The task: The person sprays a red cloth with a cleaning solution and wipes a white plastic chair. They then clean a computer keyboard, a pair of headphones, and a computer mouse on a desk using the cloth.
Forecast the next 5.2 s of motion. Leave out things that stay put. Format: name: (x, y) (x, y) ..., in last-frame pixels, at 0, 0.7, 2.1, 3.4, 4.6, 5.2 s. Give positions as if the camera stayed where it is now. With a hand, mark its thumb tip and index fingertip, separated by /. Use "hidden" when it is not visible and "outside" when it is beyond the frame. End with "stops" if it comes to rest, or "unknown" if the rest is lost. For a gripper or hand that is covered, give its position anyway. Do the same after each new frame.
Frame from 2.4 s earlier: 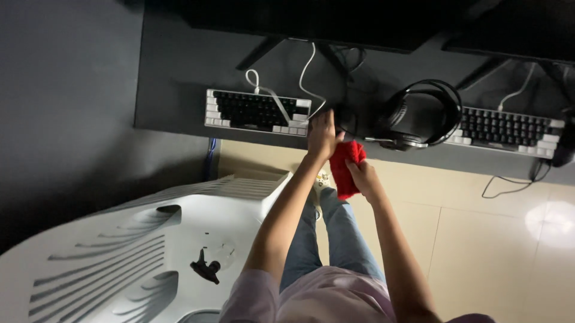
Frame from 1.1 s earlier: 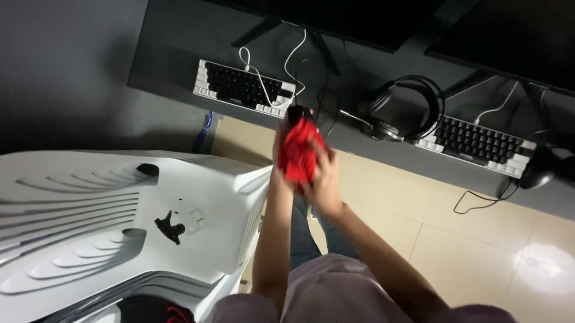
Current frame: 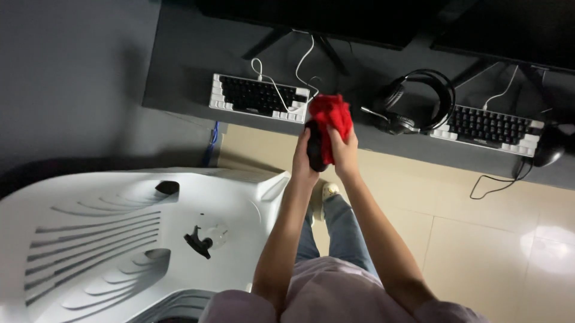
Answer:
red cloth: (332, 121) (314, 136) (337, 107) (321, 103) (326, 85) (330, 77)
black wired mouse: (315, 148) (304, 166) (284, 193) (294, 181) (295, 164) (295, 126)
left hand: (305, 131)/(315, 122) (296, 136)/(312, 129) (302, 199)/(302, 185) (304, 158)/(297, 159) (305, 139)/(303, 137) (309, 100)/(306, 99)
right hand: (331, 127)/(337, 114) (310, 151)/(322, 131) (334, 110)/(334, 100) (315, 103)/(321, 94) (326, 82)/(324, 77) (329, 78)/(326, 71)

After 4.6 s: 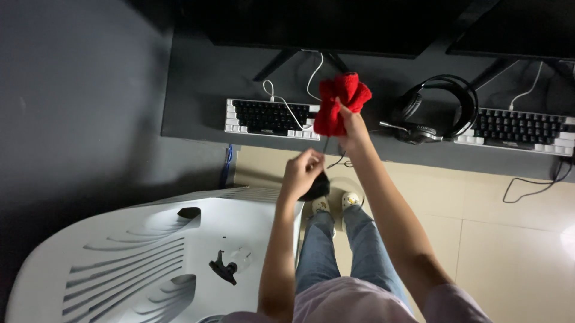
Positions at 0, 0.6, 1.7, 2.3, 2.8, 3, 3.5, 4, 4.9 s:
red cloth: (341, 102) (342, 93) (344, 94) (378, 129) (373, 153) (358, 151) (332, 138) (345, 144) (307, 71)
black wired mouse: (315, 187) (312, 147) (315, 157) (340, 138) (349, 121) (350, 119) (348, 117) (353, 119) (359, 117)
white keyboard cable: (310, 92) (310, 92) (310, 92) (310, 92) (310, 92) (310, 92) (310, 92) (310, 83) (276, 104)
left hand: (324, 160)/(322, 158) (324, 120)/(321, 118) (324, 133)/(323, 137) (349, 115)/(347, 115) (343, 101)/(341, 102) (343, 107)/(347, 100) (340, 98)/(342, 95) (305, 76)/(303, 72) (309, 92)/(308, 93)
right hand: (340, 100)/(337, 95) (341, 94)/(338, 87) (344, 94)/(342, 89) (370, 141)/(376, 131) (367, 163)/(374, 151) (353, 165)/(356, 153) (335, 150)/(335, 130) (346, 157)/(345, 136) (320, 59)/(310, 59)

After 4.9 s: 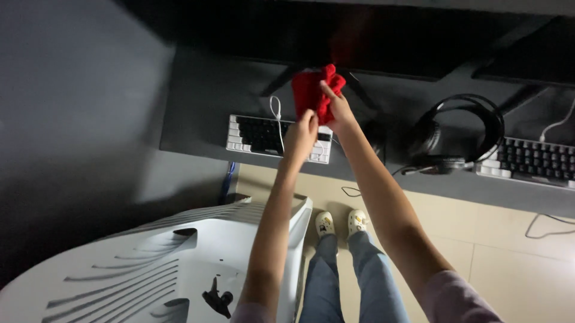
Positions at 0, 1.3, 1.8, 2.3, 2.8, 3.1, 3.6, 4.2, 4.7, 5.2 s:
red cloth: (315, 92) (319, 162) (322, 144) (321, 136) (286, 107) (283, 100) (277, 94) (272, 93) (272, 101) (281, 102)
white keyboard cable: (280, 127) (322, 114) (299, 159) (299, 95) (269, 71) (254, 66) (279, 106) (267, 134) stops
left hand: (317, 117)/(315, 117) (327, 86)/(326, 89) (334, 79)/(336, 94) (311, 118)/(310, 112) (266, 81)/(275, 79) (242, 67)/(252, 60) (256, 88)/(257, 85) (261, 107)/(241, 89) (249, 97)/(255, 112) (246, 97)/(258, 103)
right hand: (330, 81)/(319, 80) (325, 150)/(320, 146) (319, 139)/(318, 132) (315, 135)/(317, 129) (278, 114)/(279, 103) (281, 112)/(281, 98) (270, 106)/(271, 94) (275, 105)/(275, 93) (278, 115)/(277, 97) (286, 110)/(291, 101)

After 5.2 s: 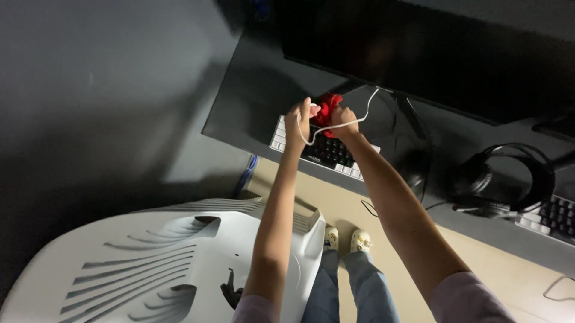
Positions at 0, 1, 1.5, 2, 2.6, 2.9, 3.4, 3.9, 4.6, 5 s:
red cloth: (328, 111) (396, 190) (511, 263) (548, 288) (544, 290) (536, 303) outside outside outside outside
black headset with microphone: (502, 181) (502, 181) (502, 181) (526, 179) (544, 216) (555, 227) (512, 216) (512, 241) (537, 245) (514, 215)
white keyboard cable: (314, 136) (354, 149) (357, 152) stops
left hand: (308, 100)/(316, 109) (348, 171)/(343, 175) (487, 240)/(484, 237) (516, 223)/(511, 200) (574, 243)/(553, 218) outside/(572, 210) (524, 219)/(520, 205) (523, 234)/(529, 223) (538, 240)/outside (509, 248)/(518, 241)
right hand: (330, 120)/(338, 113) (391, 198)/(412, 184) (515, 276)/(512, 264) (564, 298)/(554, 282) (546, 281)/(542, 265) (542, 289)/(535, 279) outside/(551, 305) outside outside outside

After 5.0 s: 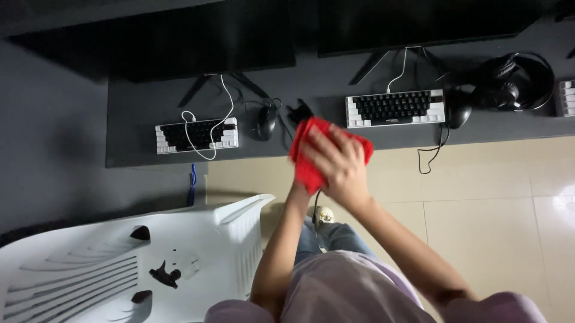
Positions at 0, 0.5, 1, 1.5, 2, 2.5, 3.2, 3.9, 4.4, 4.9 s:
red cloth: (323, 153) (327, 135) (358, 144) (372, 124) (329, 148) (334, 165) (341, 153) (329, 171) (307, 151) (321, 135)
black headset with microphone: (305, 121) (332, 172) (323, 173) (321, 132) (309, 145) (296, 148) (299, 154) (318, 132) (338, 163) (346, 164)
left hand: (309, 145)/(321, 138) (329, 164)/(331, 160) (313, 191)/(321, 179) (298, 176)/(299, 168) (329, 158)/(332, 145) (275, 148)/(298, 120) (276, 155)/(305, 147) (310, 168)/(299, 150) (313, 179)/(311, 176) (315, 192)/(321, 178)
right hand: (314, 173)/(303, 146) (331, 127)/(329, 104) (349, 139)/(333, 129) (354, 130)/(364, 109) (327, 147)/(327, 126) (327, 180)/(328, 154) (339, 157)/(343, 148) (322, 171)/(322, 164) (311, 174)/(305, 166) (325, 157)/(325, 153)

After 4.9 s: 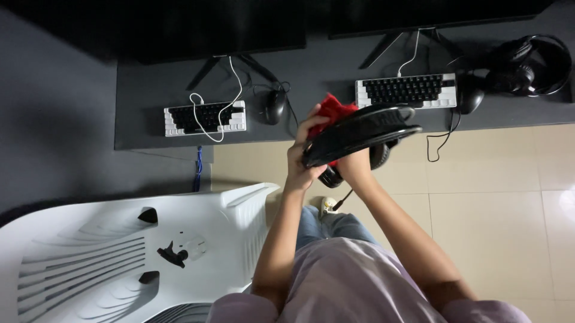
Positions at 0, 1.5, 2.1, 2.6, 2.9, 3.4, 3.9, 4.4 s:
red cloth: (332, 115) (349, 142) (334, 153) (335, 147) (344, 140) (362, 139) (364, 140) (352, 139)
black headset with microphone: (358, 139) (325, 115) (334, 122) (333, 123) (342, 116) (356, 119) (357, 118) (335, 105)
left hand: (326, 166)/(332, 152) (314, 137)/(303, 134) (294, 134)/(293, 116) (296, 135)/(292, 118) (306, 123)/(308, 115) (326, 128)/(323, 126) (321, 129)/(321, 120) (316, 117)/(320, 106)
right hand: (334, 137)/(335, 133) (374, 151)/(374, 141) (326, 171)/(325, 162) (334, 166)/(328, 154) (333, 161)/(327, 147) (347, 156)/(338, 147) (349, 161)/(345, 145) (331, 174)/(340, 143)

